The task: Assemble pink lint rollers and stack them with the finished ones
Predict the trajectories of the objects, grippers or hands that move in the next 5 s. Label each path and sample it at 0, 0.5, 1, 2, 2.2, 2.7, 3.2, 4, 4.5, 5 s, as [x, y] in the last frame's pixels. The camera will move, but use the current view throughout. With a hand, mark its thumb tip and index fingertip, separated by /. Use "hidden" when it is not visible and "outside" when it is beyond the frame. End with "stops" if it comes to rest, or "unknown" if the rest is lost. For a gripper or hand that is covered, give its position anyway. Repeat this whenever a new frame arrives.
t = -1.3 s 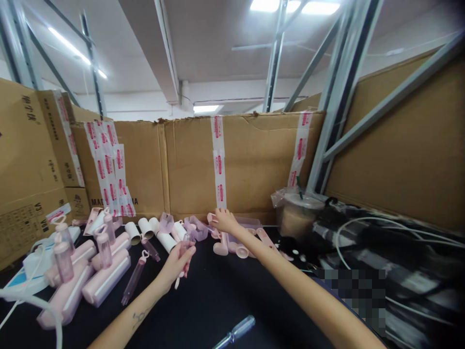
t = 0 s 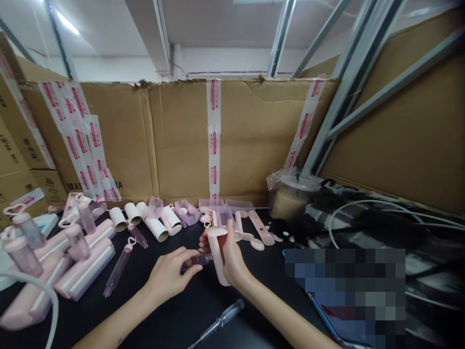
translucent handle with heart loop: [195, 261] [199, 257] [202, 266] [197, 267] [179, 248] [172, 250] [173, 266] [170, 274] stops
pink roller frame: [219, 256] [221, 258] [219, 259] [214, 264] [199, 244] [195, 248] [190, 264] [200, 276] stops
white adhesive roll: [156, 228] [156, 228] [156, 228] [156, 228] [156, 228] [156, 228] [156, 228] [151, 226] [183, 251] [187, 273]
clear-handled screwdriver: [223, 319] [223, 319] [223, 319] [223, 319] [223, 319] [225, 301] [236, 282] stops
left hand: [199, 263]/[200, 254] [194, 259]/[198, 251] [198, 271]/[203, 260] [199, 272]/[200, 259] [189, 251]/[187, 243] [186, 252]/[181, 248] [183, 268]/[179, 264] [164, 223]/[154, 219] [179, 232]/[182, 229] [197, 260]/[195, 244]
right hand: [229, 217]/[205, 233] [230, 220]/[211, 232] [229, 228]/[208, 244] [227, 224]/[206, 238] [220, 248]/[217, 239] [229, 301]/[225, 298] [244, 226]/[244, 228] [157, 236]/[162, 229] [213, 243]/[213, 236] [227, 223]/[226, 223]

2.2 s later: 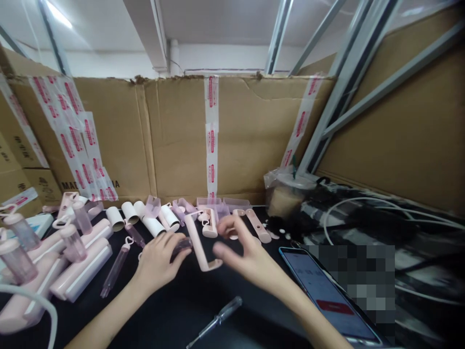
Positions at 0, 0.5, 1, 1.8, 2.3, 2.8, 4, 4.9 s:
translucent handle with heart loop: [178, 248] [171, 250] [172, 266] [169, 275] stops
pink roller frame: [198, 244] [194, 248] [189, 264] [199, 276] stops
white adhesive roll: [153, 226] [153, 226] [153, 226] [150, 225] [182, 250] [186, 272] [187, 246] [187, 238]
clear-handled screwdriver: [220, 317] [224, 301] [235, 283] stops
round pink end cap: [255, 242] [255, 242] [255, 242] [255, 242] hidden hidden [254, 252] [206, 241]
left hand: [188, 251]/[186, 242] [185, 251]/[180, 248] [182, 267]/[178, 264] [162, 223]/[152, 219] [177, 231]/[181, 228] [196, 259]/[194, 243] [171, 230]/[171, 230] [172, 229]/[173, 218]
right hand: [219, 248]/[216, 238] [228, 299]/[224, 297] [242, 225]/[243, 227] [156, 235]/[161, 229] [212, 242]/[212, 236] [226, 222]/[225, 222] [252, 250]/[251, 246] [200, 253]/[205, 232]

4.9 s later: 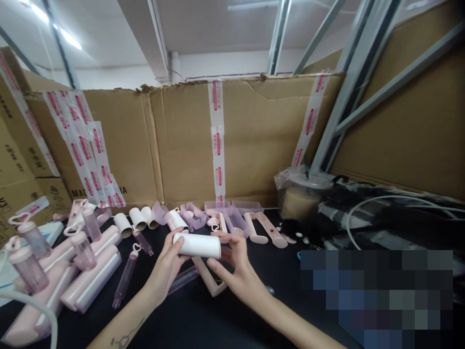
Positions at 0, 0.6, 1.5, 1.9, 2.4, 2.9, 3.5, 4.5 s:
translucent handle with heart loop: [182, 279] [186, 274] [168, 288] [168, 288] [168, 288] [168, 288] [196, 273] [193, 299]
pink roller frame: [208, 276] [206, 269] [215, 272] [215, 272] [215, 272] [215, 272] [214, 261] [216, 268]
white adhesive roll: [198, 245] [225, 232] [204, 254] [220, 264] [215, 263] [217, 254] [227, 248] [218, 260]
round pink end cap: [220, 247] [244, 248] hidden hidden hidden hidden hidden hidden
left hand: [181, 236]/[182, 224] [193, 285]/[192, 267] [191, 243]/[193, 239] [204, 254]/[202, 247] [201, 256]/[198, 248] unknown
right hand: [212, 261]/[217, 238] [232, 227]/[221, 232] [229, 231]/[221, 236] [237, 232]/[229, 227] [242, 238]/[221, 255] [215, 251]/[210, 246] [226, 236]/[218, 249] [217, 247]/[217, 259]

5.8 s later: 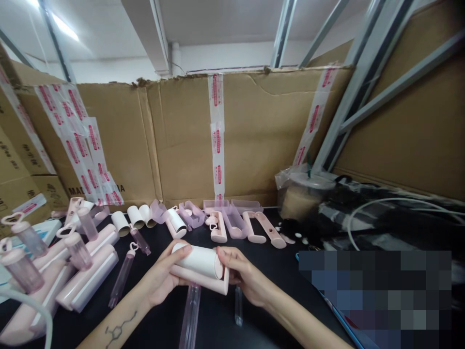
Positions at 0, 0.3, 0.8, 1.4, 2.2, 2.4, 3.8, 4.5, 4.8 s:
translucent handle with heart loop: [191, 317] [185, 319] [188, 320] [190, 322] [169, 281] [167, 284] [175, 278] [176, 277] [164, 294]
pink roller frame: [202, 280] [198, 279] [195, 274] [196, 275] [182, 241] [185, 245] [199, 257] [199, 256] [198, 264]
white adhesive roll: [198, 261] [197, 261] [195, 256] [198, 257] [188, 226] [192, 232] [208, 248] [208, 245] [208, 254]
translucent purple cover: [234, 222] [234, 222] [234, 222] [234, 222] [234, 220] [235, 216] [216, 234] [213, 239] [213, 250]
left hand: [190, 246]/[189, 249] [189, 247]/[187, 248] [191, 251]/[184, 245] [192, 254]/[185, 240] [190, 246]/[185, 243] [193, 248]/[187, 242] [200, 261]/[199, 253] [200, 260]/[198, 253] [198, 265]/[200, 264]
right hand: [216, 250]/[224, 268] [215, 248]/[224, 271] [205, 264]/[204, 252] [208, 261]/[212, 249] [232, 217]/[236, 223] [241, 209]/[237, 211] [228, 238]/[222, 223] [222, 254]/[217, 232] [218, 268]/[210, 237]

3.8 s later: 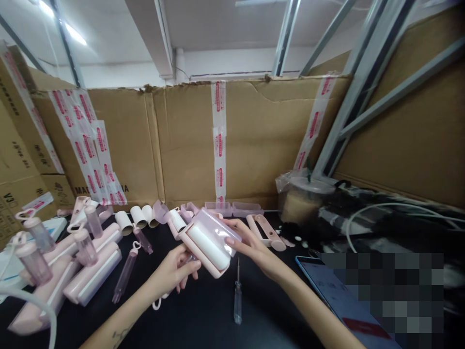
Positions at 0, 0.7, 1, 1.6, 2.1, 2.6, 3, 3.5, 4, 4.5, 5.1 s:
translucent handle with heart loop: [177, 274] [177, 273] [166, 288] [155, 242] [66, 291] [108, 242] stops
pink roller frame: [200, 255] [200, 254] [199, 260] [193, 270] [76, 323] [114, 268] [110, 270] stops
translucent purple cover: [217, 233] [213, 237] [214, 248] [214, 282] [97, 314] [125, 269] [123, 272] [120, 276] stops
translucent purple cover: [161, 212] [161, 212] [161, 212] [161, 212] [161, 212] [161, 212] [167, 220] [198, 262] stops
translucent handle with heart loop: [125, 273] [125, 273] [125, 273] [125, 273] [125, 273] [125, 273] [149, 272] [168, 253] [170, 250] [168, 255] [172, 257]
pink roller frame: [218, 228] [218, 228] [218, 228] [218, 228] [218, 228] [218, 228] [218, 228] [218, 228] [225, 226] [193, 237] [194, 244]
left hand: [200, 259]/[200, 252] [200, 258]/[199, 251] [199, 261]/[200, 261] [200, 283]/[183, 242] [87, 320]/[66, 310] [108, 276]/[96, 267] [137, 280]/[154, 258] [163, 252]/[170, 248] [177, 253]/[178, 240] [180, 254]/[180, 243] [179, 257]/[183, 244]
right hand: [227, 237]/[222, 223] [222, 252]/[217, 231] [218, 265]/[210, 236] [206, 303]/[194, 254] [203, 287]/[197, 286] [160, 231]/[161, 221] [167, 228]/[170, 218] [212, 261]/[204, 256] [224, 223]/[223, 214] [204, 232]/[195, 228] [191, 249]/[189, 234]

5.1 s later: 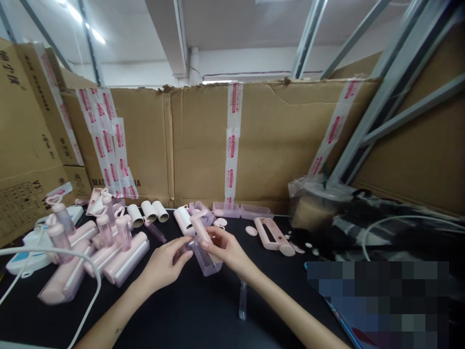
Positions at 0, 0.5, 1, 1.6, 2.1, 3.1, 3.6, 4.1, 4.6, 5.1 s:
translucent handle with heart loop: [185, 249] [192, 256] [192, 253] [154, 272] [158, 286] [176, 284] stops
pink roller frame: [205, 239] [202, 240] [198, 240] [181, 240] [189, 267] [206, 271] stops
white adhesive roll: [184, 219] [184, 219] [184, 219] [184, 219] [185, 218] [191, 233] [196, 233] [198, 234] [207, 235] [212, 267]
round pink end cap: [224, 238] [224, 238] [224, 238] [224, 238] [226, 238] [228, 239] [217, 229] [216, 231] [222, 227] [191, 243]
left hand: [189, 251]/[193, 240] [196, 259]/[203, 256] [194, 255]/[197, 251] [177, 247]/[173, 246] [181, 266]/[176, 267] [184, 230]/[182, 221] [189, 233]/[186, 226] [189, 232]/[186, 225] [190, 235]/[195, 230] [198, 244]/[200, 227]
right hand: [201, 244]/[199, 231] [209, 256]/[196, 241] [206, 247]/[196, 231] [215, 219]/[211, 220] [187, 216]/[190, 210] [226, 242]/[223, 237] [220, 231]/[218, 231] [216, 240]/[215, 227] [223, 233]/[219, 215] [226, 225]/[222, 217]

